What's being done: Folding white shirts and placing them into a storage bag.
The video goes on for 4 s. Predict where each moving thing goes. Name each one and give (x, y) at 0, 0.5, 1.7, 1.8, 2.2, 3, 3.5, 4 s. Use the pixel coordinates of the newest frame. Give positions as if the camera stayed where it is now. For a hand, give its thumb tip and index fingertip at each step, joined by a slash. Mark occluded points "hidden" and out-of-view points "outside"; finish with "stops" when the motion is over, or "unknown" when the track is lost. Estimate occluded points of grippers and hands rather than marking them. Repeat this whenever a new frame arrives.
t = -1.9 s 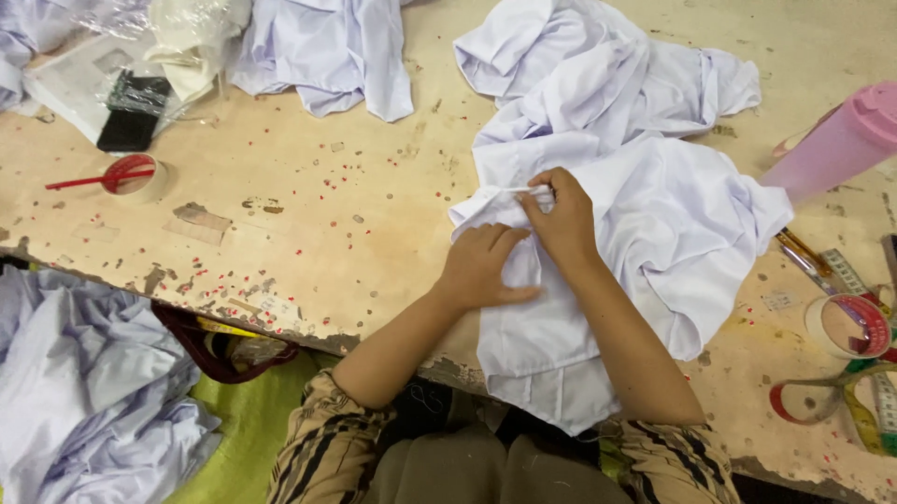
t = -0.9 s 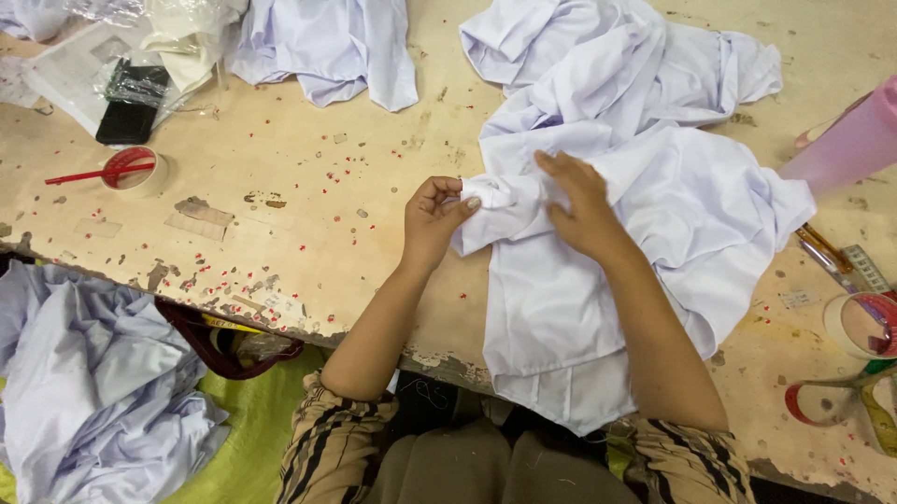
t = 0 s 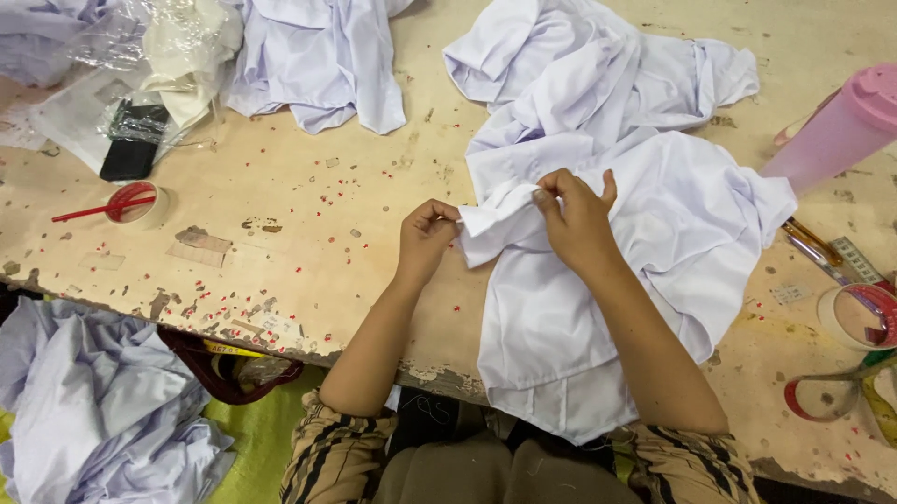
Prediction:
white shirt: (617, 273) (615, 267) (519, 252) (513, 254) (488, 262) stops
left hand: (459, 227)/(454, 218) (451, 216)/(450, 213) (480, 250)/(487, 219) (464, 245)/(466, 213) (440, 239)/(446, 210) (543, 247)/(543, 253) (535, 236)/(539, 241) (538, 239)/(539, 238)
right hand: (537, 192)/(536, 195) (526, 204)/(525, 200) (697, 204)/(734, 187) (710, 197)/(725, 179) (701, 288)/(677, 276) (632, 252)/(645, 235) (635, 247)/(623, 234) (633, 275)/(645, 237)

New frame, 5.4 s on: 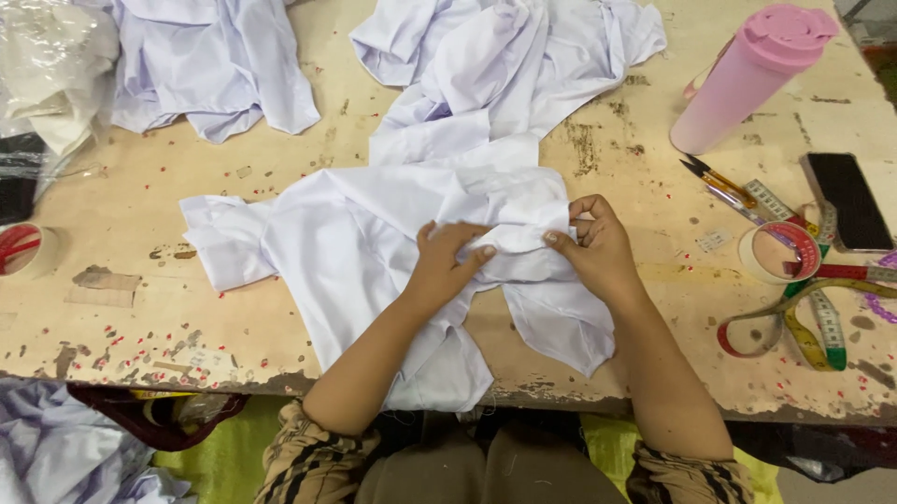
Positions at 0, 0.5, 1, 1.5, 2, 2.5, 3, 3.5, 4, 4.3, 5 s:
white shirt: (413, 259) (411, 254) (418, 255) (476, 283) (503, 105) (493, 231) (505, 224) (510, 226) (463, 261) (441, 257) (247, 222)
left hand: (496, 251)/(491, 232) (493, 246)/(484, 244) (478, 242)/(472, 224) (332, 259)/(329, 226) (271, 174)/(254, 156) (287, 274)/(283, 238) (265, 197)/(234, 177) (395, 285)/(392, 241) (375, 329)/(354, 272) (425, 334)/(423, 289) (336, 289)/(307, 253)
right hand: (551, 235)/(570, 216) (558, 226)/(573, 182) (659, 206)/(678, 167) (634, 265)/(627, 239) (715, 190)/(709, 162) (670, 278)/(681, 250) (729, 210)/(761, 178) (678, 211)/(687, 179) (596, 240)/(598, 200) (492, 245)/(490, 193) (415, 159)/(416, 119)

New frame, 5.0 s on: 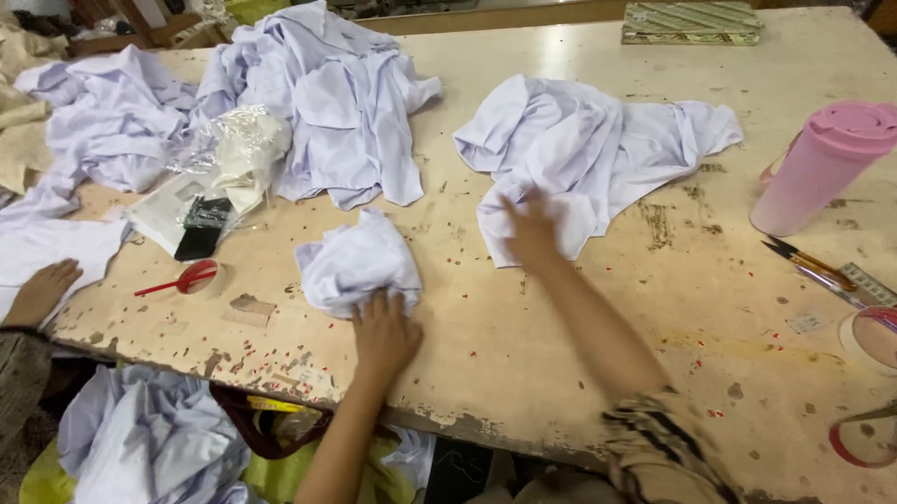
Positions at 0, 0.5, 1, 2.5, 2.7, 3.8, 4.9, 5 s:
white shirt: (359, 266) (341, 259) stops
white shirt: (558, 157) (595, 235) (534, 274) (503, 333) (502, 347) (557, 359) (575, 348) (572, 355)
left hand: (419, 328)/(400, 294) (468, 315)/(460, 276) (477, 265)/(471, 247) (511, 301)/(488, 265) (523, 314)/(513, 292) (454, 259)/(435, 223) (431, 240)/(426, 248) (436, 253)/(433, 252)
right hand: (496, 226)/(500, 193) (668, 302)/(652, 299) (528, 319)/(527, 309) (554, 215)/(561, 203) (534, 262)/(510, 231) (689, 247)/(707, 232) (728, 255)/(737, 247) (732, 263)/(735, 255)

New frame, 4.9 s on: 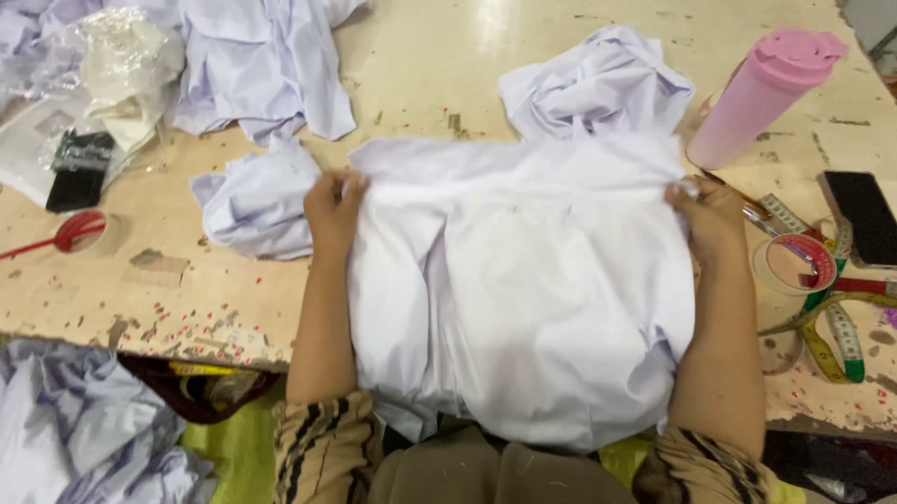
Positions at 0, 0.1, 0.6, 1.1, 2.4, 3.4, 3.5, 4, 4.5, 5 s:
white shirt: (519, 287) (516, 296) (525, 287) (520, 300) (381, 278) (470, 205) (508, 195) (521, 240) (519, 239) (504, 244)
left hand: (362, 178)/(356, 187) (369, 193)/(365, 192) (369, 209)/(367, 195) (341, 213)/(357, 215) (305, 9)/outside (462, 172)/(476, 160) (483, 147)/(495, 130) (455, 219)/(458, 197) (447, 224)/(452, 224) (477, 229)/(453, 219)
right hand: (665, 185)/(673, 177) (668, 193)/(670, 185) (698, 203)/(700, 187) (714, 220)/(692, 217) (435, 285)/(434, 247) (575, 174)/(592, 129) (586, 176)/(606, 141) (592, 221)/(594, 199) (601, 238)/(608, 248) (510, 227)/(495, 186)

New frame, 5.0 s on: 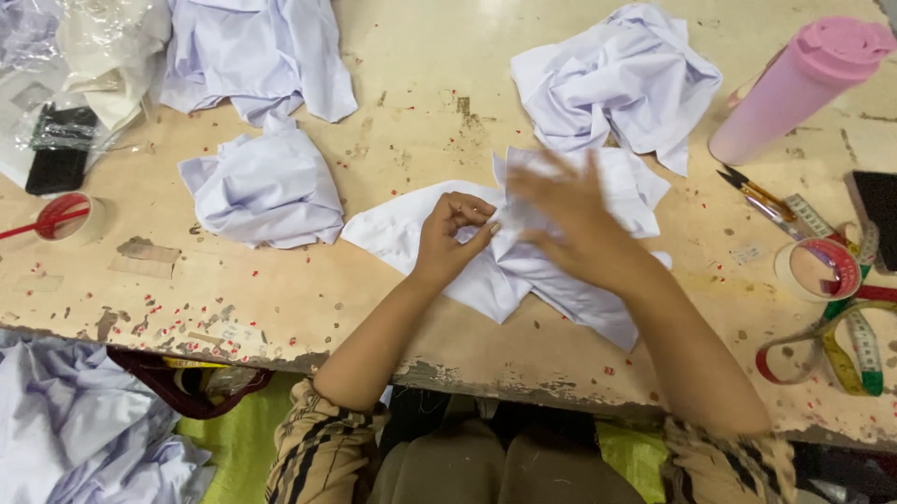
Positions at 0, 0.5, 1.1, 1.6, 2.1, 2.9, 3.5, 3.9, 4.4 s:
white shirt: (526, 245) (597, 191) (599, 245) (550, 240) (539, 264) (540, 271) (540, 262) (533, 259) (579, 108)
left hand: (495, 226)/(470, 215) (473, 242)/(483, 209) (480, 259)/(483, 230) (470, 276)/(468, 232) (429, 223)/(430, 187) (436, 284)/(425, 251) (412, 156)/(411, 132) (424, 159)/(416, 148) outside
right hand: (534, 227)/(521, 183) (792, 48)/(790, 42) (771, 159)/(769, 151) (722, 199)/(724, 198) (704, 190)/(713, 190) (688, 191)/(699, 191) (695, 190)/(703, 190) (693, 189)/(697, 188) (879, 35)/(890, 18)

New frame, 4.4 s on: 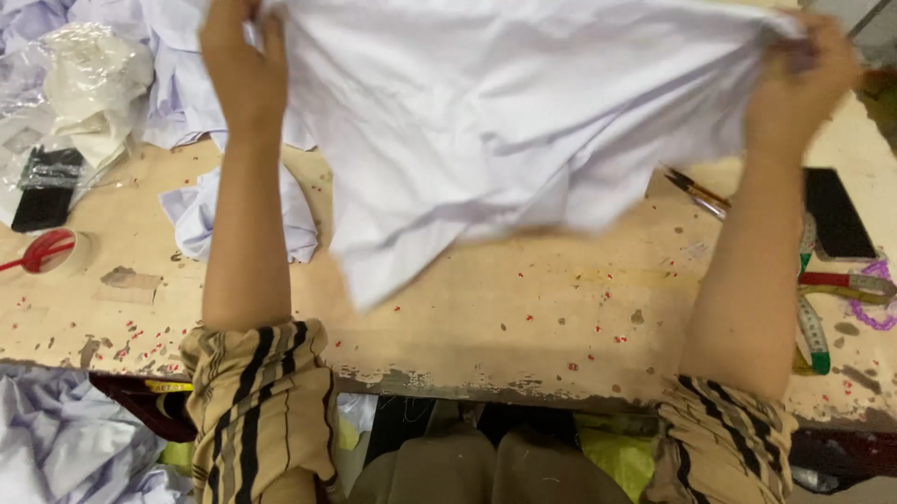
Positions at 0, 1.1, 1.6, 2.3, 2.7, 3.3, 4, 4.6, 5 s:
white shirt: (512, 119) (523, 210) (536, 211) (530, 210) (556, 218) (552, 210) (559, 213) (559, 181) (514, 225)
left hand: (271, 20)/(268, 24) (332, 224)/(331, 221) (327, 215)/(327, 223) (370, 224)/(371, 214) (455, 236)/(458, 210) (486, 217)/(476, 176) (467, 240)/(469, 221) (360, 159)/(362, 151) (397, 196)/(376, 158)
right hand: (762, 40)/(767, 25) (699, 241)/(696, 223) (762, 208)/(743, 205) (705, 209)/(677, 187) (493, 207)/(484, 179) (502, 206)/(499, 190) (650, 125)/(657, 111) (717, 143)/(730, 118) (493, 224)/(485, 177)

